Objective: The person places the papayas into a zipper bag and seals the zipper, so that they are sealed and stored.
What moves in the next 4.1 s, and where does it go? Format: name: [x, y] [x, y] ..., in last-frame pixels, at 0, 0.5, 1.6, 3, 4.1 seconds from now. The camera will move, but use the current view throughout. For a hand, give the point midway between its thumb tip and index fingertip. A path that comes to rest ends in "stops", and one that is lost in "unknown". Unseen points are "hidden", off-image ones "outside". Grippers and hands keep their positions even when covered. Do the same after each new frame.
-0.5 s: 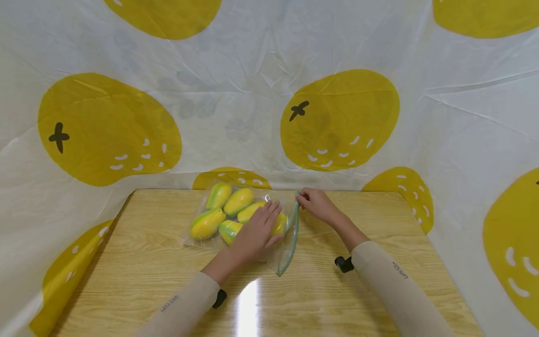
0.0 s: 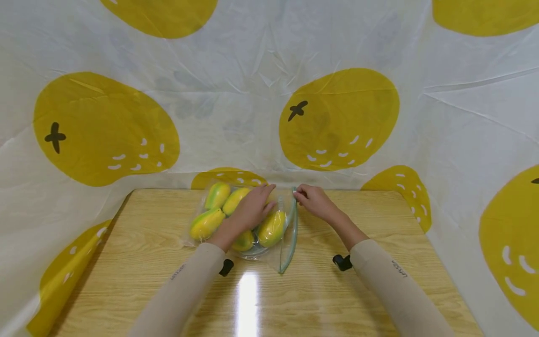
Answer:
clear zipper bag of papayas: [243, 224] [244, 223] [244, 223] [251, 222] [255, 224]
left hand: [281, 194] [295, 184] [292, 183] [289, 178] [288, 173]
right hand: [300, 197] [296, 193] [296, 197] [304, 227] [316, 260]

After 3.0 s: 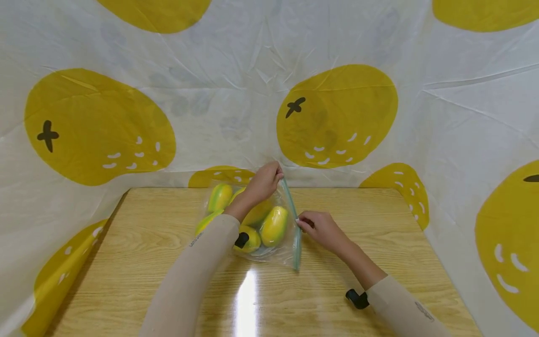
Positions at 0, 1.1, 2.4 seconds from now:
left hand: [287, 177] [286, 172] [276, 180]
right hand: [302, 226] [315, 259] [319, 225]

